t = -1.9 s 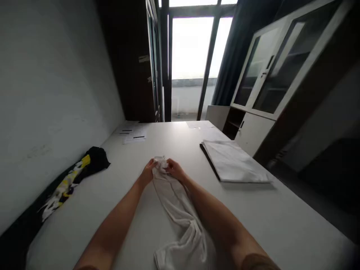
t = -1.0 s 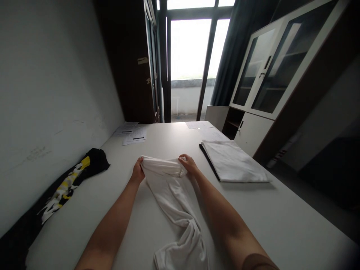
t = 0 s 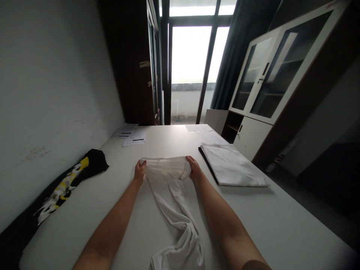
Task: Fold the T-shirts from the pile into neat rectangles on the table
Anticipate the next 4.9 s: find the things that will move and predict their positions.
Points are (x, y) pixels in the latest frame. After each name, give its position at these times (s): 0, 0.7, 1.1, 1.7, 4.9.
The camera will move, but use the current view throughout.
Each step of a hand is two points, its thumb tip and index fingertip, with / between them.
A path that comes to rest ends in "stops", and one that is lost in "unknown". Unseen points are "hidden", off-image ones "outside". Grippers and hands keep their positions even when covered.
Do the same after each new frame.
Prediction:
white T-shirt: (175, 212) (176, 216) (177, 216) (177, 218) (156, 144)
left hand: (147, 160)/(145, 162) (150, 164)/(146, 165) (162, 169)/(160, 164) (160, 165)/(165, 162) outside
right hand: (187, 157)/(187, 159) (192, 155)/(192, 157) (184, 154)/(184, 156) (175, 162)/(175, 161) outside/(343, 35)

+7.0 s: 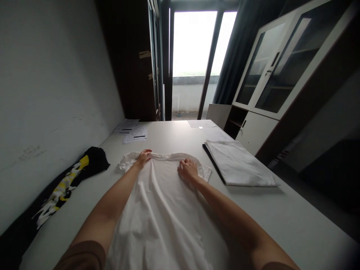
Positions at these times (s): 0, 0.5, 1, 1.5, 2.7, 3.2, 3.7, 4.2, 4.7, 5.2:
left hand: (151, 153)/(152, 151) (151, 167)/(153, 166) (125, 195)/(121, 183) (126, 217)/(121, 218) (113, 258)/(120, 232) (97, 249)/(101, 239) (151, 181)/(149, 174) (149, 176)/(145, 168) (151, 171)/(148, 165) (151, 162)/(150, 157)
right hand: (179, 167)/(181, 164) (180, 161)/(181, 155) (182, 162)/(180, 159) (188, 183)/(185, 177) (191, 192)/(187, 184) (208, 232)/(211, 232) (214, 261)/outside outside/(221, 245) (188, 185)/(188, 177) (173, 159)/(174, 153)

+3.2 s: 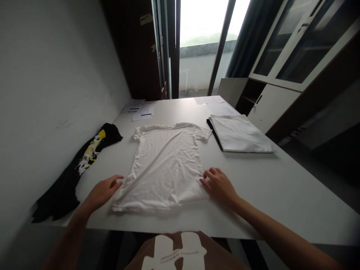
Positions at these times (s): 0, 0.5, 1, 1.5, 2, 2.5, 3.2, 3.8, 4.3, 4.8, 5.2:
white T-shirt: (166, 160) (167, 162) (168, 163) (170, 164) (169, 167) (169, 164) stops
left hand: (121, 184)/(123, 181) (157, 149)/(156, 144) (156, 145)/(152, 140) (157, 142)/(155, 137) (157, 135)/(156, 131) (160, 131)/(158, 127) (142, 125)/(140, 122) (141, 131)/(140, 129) (132, 128)/(130, 129) (147, 131)/(146, 128) (146, 131)/(142, 128)
right hand: (201, 179)/(204, 180) (202, 192)/(209, 198) (213, 201)/(210, 187) (189, 150)/(189, 144) (177, 132)/(178, 127) (175, 129)/(176, 125) (190, 123)/(189, 121) (201, 124)/(203, 124) (202, 125)/(203, 125) (195, 128)/(194, 126) (194, 129)/(196, 125)

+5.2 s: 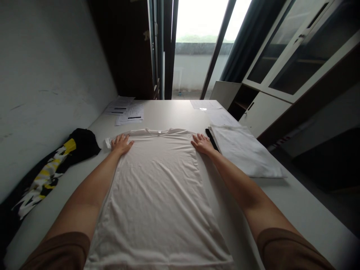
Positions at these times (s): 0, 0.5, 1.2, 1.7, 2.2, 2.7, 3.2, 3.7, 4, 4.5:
white T-shirt: (159, 181) (159, 180) (160, 175) (157, 176) (161, 181) (163, 186) (161, 189) (159, 187) (159, 185) (159, 182)
left hand: (132, 140)/(127, 135) (137, 137)/(135, 132) (149, 133)/(148, 128) (192, 223)/(199, 203) (193, 267)/(207, 240) outside/(216, 250) (162, 207)/(167, 199) (135, 143)/(137, 140) (136, 136)/(136, 136) (134, 136)/(132, 134)
right hand: (191, 141)/(193, 135) (188, 136)/(190, 132) (170, 133)/(171, 128) (180, 135)/(178, 133) (190, 141)/(190, 136) (191, 140)/(192, 135) (191, 146)/(191, 141) stops

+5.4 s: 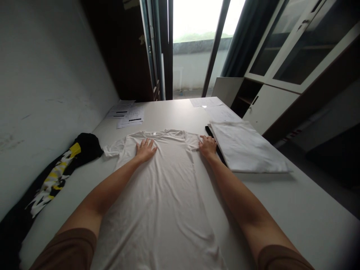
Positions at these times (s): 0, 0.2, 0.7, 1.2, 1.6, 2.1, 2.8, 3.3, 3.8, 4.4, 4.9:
white T-shirt: (156, 181) (157, 181) (156, 177) (155, 176) (154, 179) (146, 179) (140, 179) (137, 181) (140, 179) (143, 179) (144, 179)
left hand: (156, 148)/(153, 141) (158, 146)/(155, 140) (161, 141)/(158, 135) (211, 245)/(221, 238) (215, 253)/(214, 250) (175, 247)/(173, 249) (148, 247)/(146, 248) (153, 257)/(151, 250) (159, 247)/(166, 229) outside/(178, 233) (172, 260)/(170, 256)
right hand: (200, 142)/(201, 137) (197, 142)/(199, 137) (198, 138)/(202, 133) (198, 135)/(199, 135) (191, 130)/(192, 125) (178, 126)/(177, 122) (160, 124)/(159, 122) (146, 128)/(147, 127) (160, 136)/(159, 135) (163, 137)/(164, 131) (163, 136)/(164, 131)

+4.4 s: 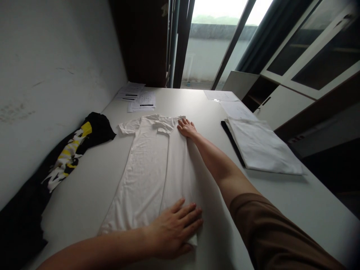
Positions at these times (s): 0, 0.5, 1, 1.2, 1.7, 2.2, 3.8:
left hand: (196, 254)/(205, 222) (197, 244)/(195, 241) (188, 249)/(193, 225) (189, 239)/(188, 235) (194, 243)/(197, 242) (192, 236)/(203, 214) (125, 202)/(118, 205)
right hand: (178, 126)/(179, 121) (178, 126)/(179, 120) (182, 132)/(181, 127) (176, 155)/(176, 145) (176, 149)/(179, 139) (177, 140)/(179, 132) (117, 132)/(124, 127)

